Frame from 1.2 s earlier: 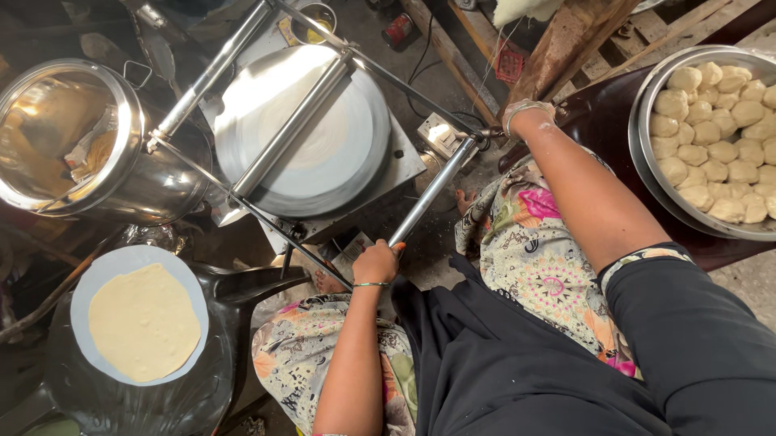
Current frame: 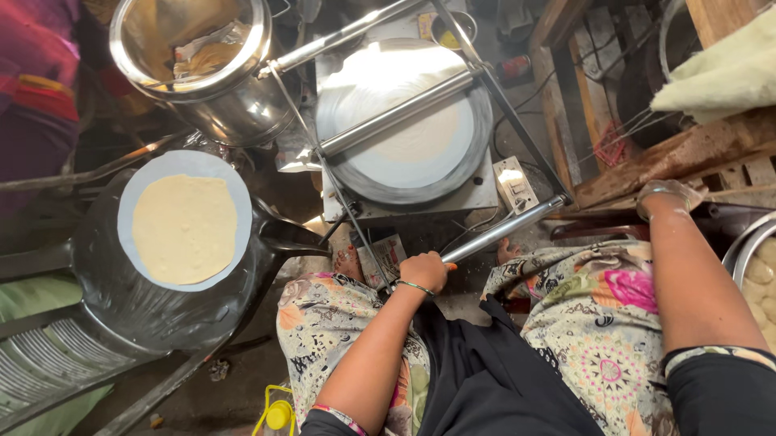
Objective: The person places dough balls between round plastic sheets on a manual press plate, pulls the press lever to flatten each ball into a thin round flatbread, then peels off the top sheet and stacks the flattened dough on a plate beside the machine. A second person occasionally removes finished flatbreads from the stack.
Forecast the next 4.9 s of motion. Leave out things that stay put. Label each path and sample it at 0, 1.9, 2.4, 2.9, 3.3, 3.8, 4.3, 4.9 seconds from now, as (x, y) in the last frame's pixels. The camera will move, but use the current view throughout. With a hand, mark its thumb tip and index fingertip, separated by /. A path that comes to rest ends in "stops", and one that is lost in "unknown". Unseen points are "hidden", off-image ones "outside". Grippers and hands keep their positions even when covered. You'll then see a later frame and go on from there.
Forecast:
steel press lever frame with roller: (398, 115) hidden hidden hidden (245, 16) hidden hidden hidden
round translucent plastic sheet: (406, 121) (406, 121) (401, 131) (411, 118) (402, 125) (405, 121) (398, 107) (404, 78)
thin wooden stick: (594, 214) (577, 216) (577, 216) (577, 216) (577, 216) hidden hidden hidden
right hand: (644, 198)/(657, 182) (457, 145)/(469, 134) (444, 145)/(469, 119) (443, 150)/(445, 144) (453, 135)/(460, 127) (459, 147)/(462, 161) (467, 137)/(464, 144) (449, 149)/(448, 128)

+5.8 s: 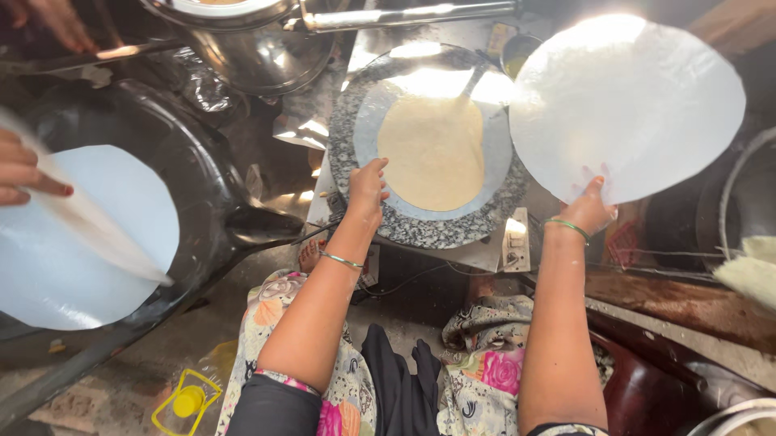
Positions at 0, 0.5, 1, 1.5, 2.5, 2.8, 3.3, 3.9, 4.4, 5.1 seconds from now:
round translucent plastic sheet: (627, 109) (588, 102) (556, 101) (596, 97) (449, 128) stops
round translucent plastic sheet: (430, 145) (428, 146) (442, 139) (418, 98) (162, 23) (115, 40) (94, 60) (111, 175) stops
round translucent plastic sheet: (79, 240) (79, 240) (79, 240) (79, 240) (79, 240) (79, 240) (136, 232) (401, 175) (452, 178) (433, 131)
thin round flatbread: (430, 148) (432, 149) (443, 142) (423, 101) (158, 27) (112, 38) (94, 54) (116, 175) stops
left hand: (384, 155)/(382, 163) (384, 150)/(385, 158) (405, 146)/(407, 151) (374, 117)/(392, 129) (191, 122)/(191, 106) (167, 131)/(165, 115) (156, 144)/(158, 130) (226, 138)/(251, 138) (387, 133)/(381, 162) (365, 148)/(361, 134)
right hand: (599, 175)/(602, 165) (573, 170)/(573, 154) (577, 151)/(578, 140) (585, 146)/(595, 136) (456, 188)/(436, 204) (193, 255)/(158, 203) (223, 288)/(160, 230) (481, 174)/(451, 153) (491, 174)/(489, 150) (496, 197)/(469, 170)

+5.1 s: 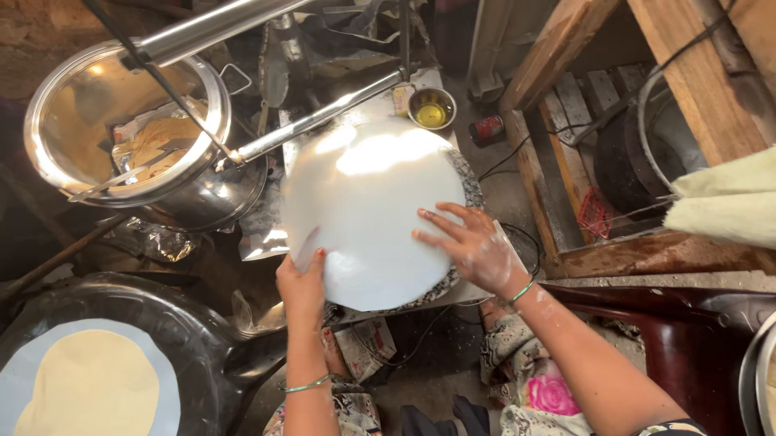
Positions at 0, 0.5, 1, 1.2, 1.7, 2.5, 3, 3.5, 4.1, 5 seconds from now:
round translucent plastic sheet: (373, 213) (287, 205) (289, 200) (295, 200) (282, 197) (401, 220) (424, 236) (328, 188) (305, 189) (322, 184)
dough ball: hidden hidden hidden hidden hidden hidden hidden hidden outside (535, 266)
left hand: (322, 251)/(314, 239) (279, 258)/(271, 243) (284, 257)/(279, 248) (288, 255)/(284, 247) (279, 254)/(274, 245) (356, 245)/(355, 237) (368, 254)/(372, 239) (305, 224)/(314, 214) (285, 235)/(292, 220) (305, 238)/(300, 225)
right hand: (455, 244)/(420, 233) (406, 119)/(416, 103) (410, 162)/(410, 162) (405, 199)/(399, 183) (377, 188)/(378, 149) (383, 280)/(387, 232) (369, 293)/(389, 223) (744, 345)/(768, 338) outside (359, 216)/(372, 171)

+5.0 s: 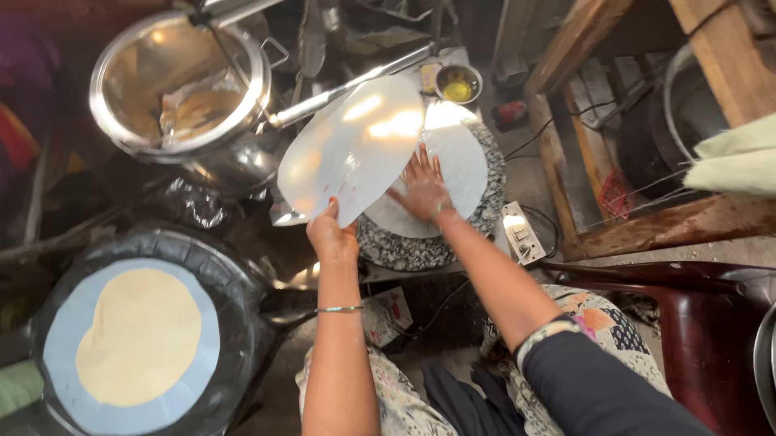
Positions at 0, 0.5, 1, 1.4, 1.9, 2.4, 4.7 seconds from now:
round translucent plastic sheet: (352, 148) (353, 154) (351, 154) (352, 154) (406, 132) (415, 174) (414, 174)
dough ball: (552, 235) (418, 176) (420, 174) (428, 167) (417, 169) stops
left hand: (333, 198)/(328, 188) (331, 203)/(327, 190) (329, 202)/(324, 189) (331, 201)/(325, 188) (366, 211)/(389, 168) (452, 244)/(412, 193) unknown
right hand: (384, 182)/(398, 140) (404, 172)/(413, 148) (419, 168)/(416, 152) (380, 184)/(391, 146) (473, 150)/(458, 161) (487, 183)/(468, 211) (534, 158)/(504, 182)

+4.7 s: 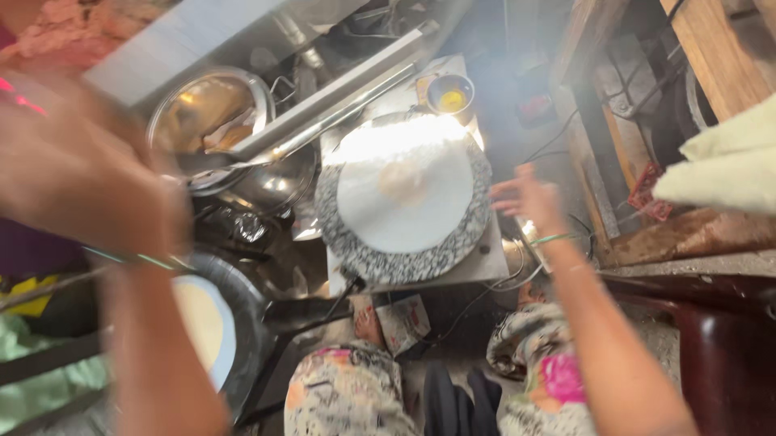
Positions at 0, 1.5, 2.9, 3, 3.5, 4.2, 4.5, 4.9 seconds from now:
thin wooden stick: hidden (629, 289) (595, 271) (599, 272) (598, 272) (609, 288) (604, 288) (600, 288)
right hand: (526, 164)/(499, 190) (668, 284)/(682, 273) (647, 306)/(662, 295) (649, 306)/(666, 297) (646, 299)/(648, 284) (623, 298)/(651, 292) (620, 309)/(636, 293) (625, 315)/(632, 296)

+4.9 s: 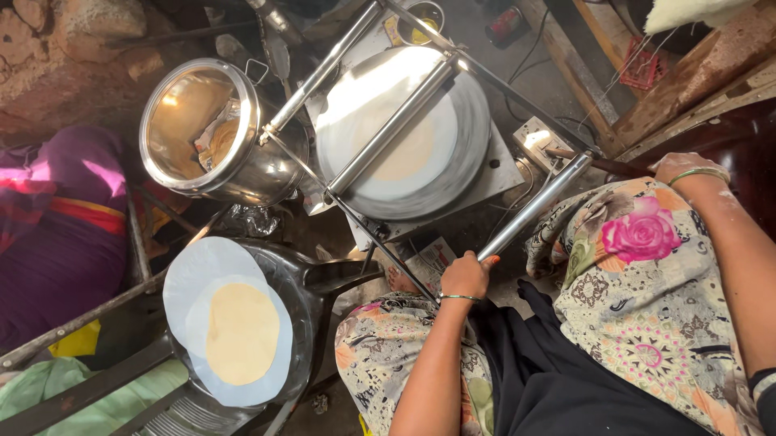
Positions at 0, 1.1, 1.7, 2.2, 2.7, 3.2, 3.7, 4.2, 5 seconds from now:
steel press lever frame with roller: (393, 127) (392, 131) (396, 125) (397, 124) (385, 122) (283, 24) hidden hidden hidden
round translucent plastic sheet: (390, 127) (390, 127) (390, 127) (390, 127) (390, 127) (390, 127) (396, 145) (396, 143) (398, 135)
dough ball: (393, 131) (393, 131) (393, 131) (393, 131) (393, 131) (393, 131) (403, 142) stops
thin wooden stick: (612, 166) (626, 162) (644, 163) (660, 139) (640, 148) (625, 165) (625, 165) (625, 165) hidden
left hand: (497, 256)/(472, 267) (497, 257)/(477, 266) (505, 254)/(481, 263) (505, 252)/(483, 260) (502, 259)/(477, 260) (161, 57)/(157, 63) unknown
right hand: (642, 181)/(644, 164) (646, 179)/(660, 170) (700, 147)/(701, 150) (701, 132)/(704, 118) (667, 130)/(679, 116) (435, 144)/(432, 137) (445, 140)/(454, 122) (455, 137)/(470, 127) (475, 111)/(478, 117)

